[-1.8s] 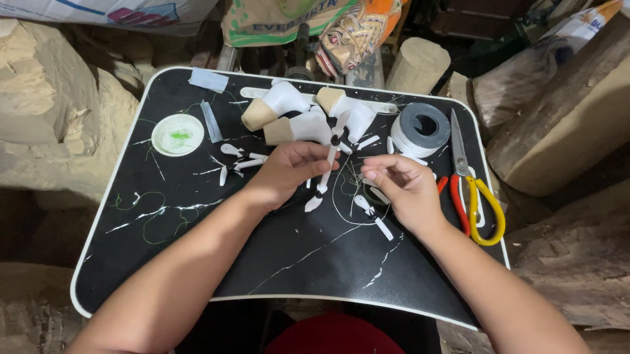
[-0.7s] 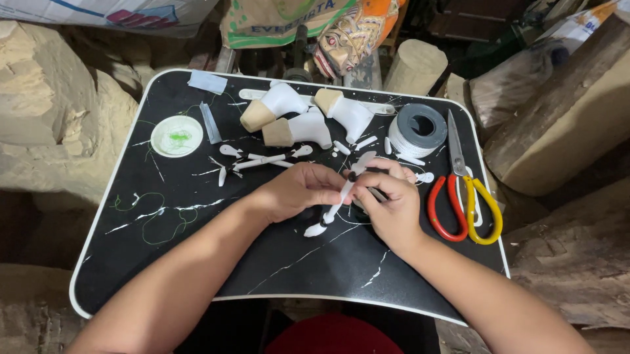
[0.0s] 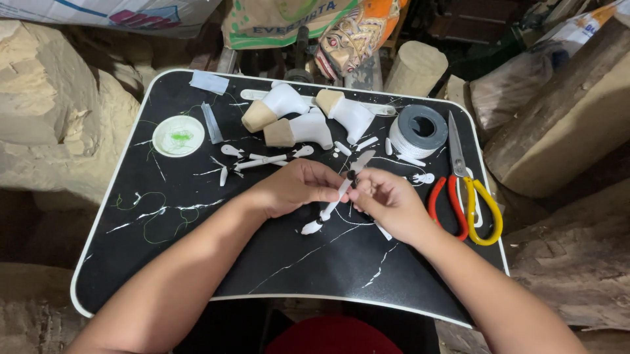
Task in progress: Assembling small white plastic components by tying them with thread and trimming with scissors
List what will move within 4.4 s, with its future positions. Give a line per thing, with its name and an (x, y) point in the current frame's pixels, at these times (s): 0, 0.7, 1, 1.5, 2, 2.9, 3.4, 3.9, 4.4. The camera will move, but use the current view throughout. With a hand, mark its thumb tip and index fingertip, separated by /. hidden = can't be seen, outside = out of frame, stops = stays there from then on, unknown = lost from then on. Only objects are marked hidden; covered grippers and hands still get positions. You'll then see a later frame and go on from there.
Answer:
white jointed puppet arm: (339, 194) (332, 178) (335, 185) (339, 189) (339, 187) (344, 193) (344, 193) (343, 194) (341, 183)
left hand: (345, 198)/(352, 187) (333, 181)/(340, 171) (337, 187)/(345, 179) (343, 194)/(350, 182) (343, 189)/(349, 178) (348, 197)/(353, 182) (349, 198)/(355, 183) (346, 196)/(353, 181) (342, 184)/(347, 172)
right hand: (350, 195)/(349, 189) (360, 182)/(360, 183) (354, 190)/(371, 208) (348, 193)/(349, 193) (356, 191)/(357, 190) (353, 195)/(356, 195) (354, 194)/(357, 195) (352, 195)/(354, 197) (360, 187)/(358, 187)

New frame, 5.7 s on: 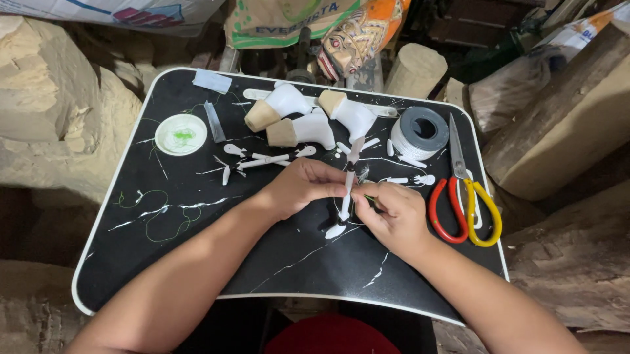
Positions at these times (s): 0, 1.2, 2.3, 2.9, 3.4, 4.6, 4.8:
right hand: (357, 194)/(354, 190) (359, 193)/(352, 190) (358, 193)/(353, 189) (351, 193)/(352, 177) (354, 193)/(355, 187) (361, 188)/(357, 190) (357, 191)/(355, 192)

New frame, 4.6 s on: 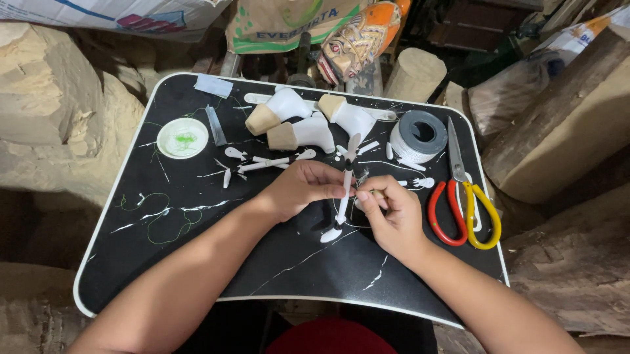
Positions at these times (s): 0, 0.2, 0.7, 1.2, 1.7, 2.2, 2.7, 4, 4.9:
left hand: (350, 194)/(355, 180) (349, 195)/(354, 178) (353, 201)/(351, 184) (354, 203)/(354, 182) (350, 188)/(357, 172) (348, 187)/(353, 174) (343, 184)/(349, 172) (339, 184)/(347, 174) (341, 179)/(350, 166)
right hand: (360, 191)/(356, 193) (356, 194)/(354, 195) (358, 193)/(357, 193) (358, 191)/(356, 191) (353, 189)/(351, 187) (353, 186)/(350, 183) (356, 186)/(352, 180) (361, 183)/(350, 177) (348, 194)/(347, 184)

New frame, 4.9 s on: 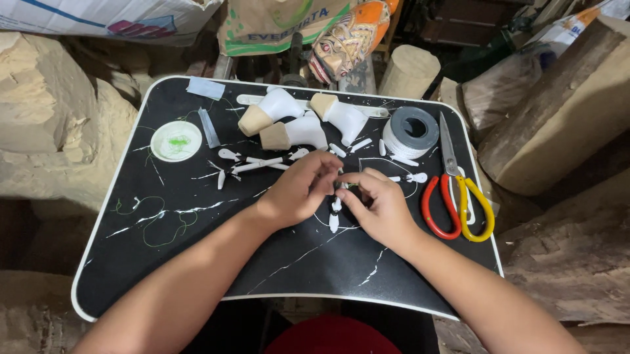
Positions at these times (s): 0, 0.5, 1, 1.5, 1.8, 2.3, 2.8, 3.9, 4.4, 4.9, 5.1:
white jointed puppet arm: (339, 194) (341, 193) (338, 193) (340, 191) (341, 191) (341, 188) (338, 190) (332, 185) stops
length of white string: (345, 227) (345, 228) (342, 228) (341, 227) (343, 228) (343, 227) (344, 228) (349, 227) (385, 168) (421, 145) (459, 162)
left hand: (332, 177)/(341, 164) (339, 184)/(342, 173) (335, 180)/(334, 181) (315, 154)/(327, 153) (345, 190)/(344, 180) (343, 176)/(341, 174) (349, 181)/(347, 175) (335, 177)/(338, 174) stops
right hand: (340, 192)/(338, 181) (340, 191)/(340, 178) (338, 192)/(337, 179) (341, 188)/(340, 175) (342, 188)/(342, 177) (347, 183)/(341, 174) (345, 184)/(338, 175) (379, 211)/(369, 208) (420, 161)/(418, 167) (480, 138)/(476, 144) (534, 138)/(525, 146)

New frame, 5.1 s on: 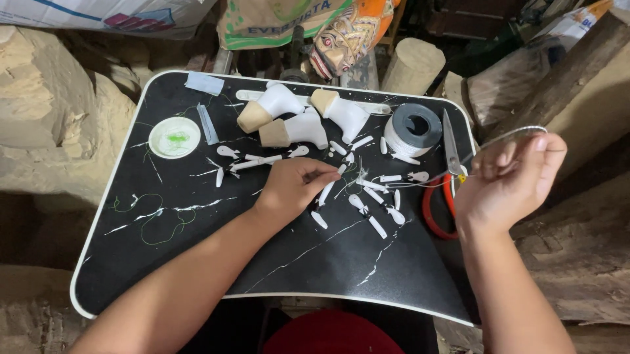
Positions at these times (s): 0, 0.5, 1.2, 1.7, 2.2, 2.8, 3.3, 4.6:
length of white string: (463, 162) (370, 235) (370, 263) (371, 265) (370, 265) (378, 249) (378, 259) (370, 258)
right hand: (542, 139)/(532, 148) (397, 223)/(388, 232) (378, 184)/(377, 181) (371, 186)/(373, 182) (379, 174)/(378, 172) (429, 136)/(425, 128) (383, 167)/(368, 161) (357, 179)/(356, 181)

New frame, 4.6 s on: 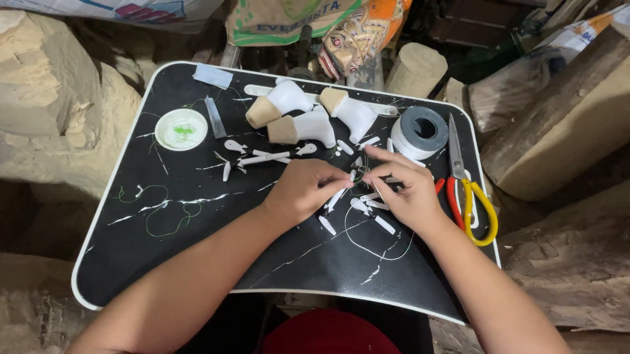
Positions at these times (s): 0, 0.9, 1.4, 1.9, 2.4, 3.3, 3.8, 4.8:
white jointed puppet arm: (342, 191) (329, 169) (328, 166) (327, 167) stops
length of white string: (378, 256) (368, 234) (371, 226) (371, 226) (370, 226) (375, 205) (370, 210) (349, 230)
left hand: (351, 181)/(349, 176) (333, 159)/(335, 156) (329, 155)/(330, 150) (329, 155)/(330, 150) (329, 157)/(329, 153) (324, 152)/(325, 147) stops
right hand: (367, 177)/(366, 179) (416, 161)/(412, 158) (413, 199)/(413, 200) (415, 213)/(418, 211) (422, 203)/(413, 200) (418, 254)/(416, 255) (417, 266)/(409, 266) (404, 234)/(401, 236)

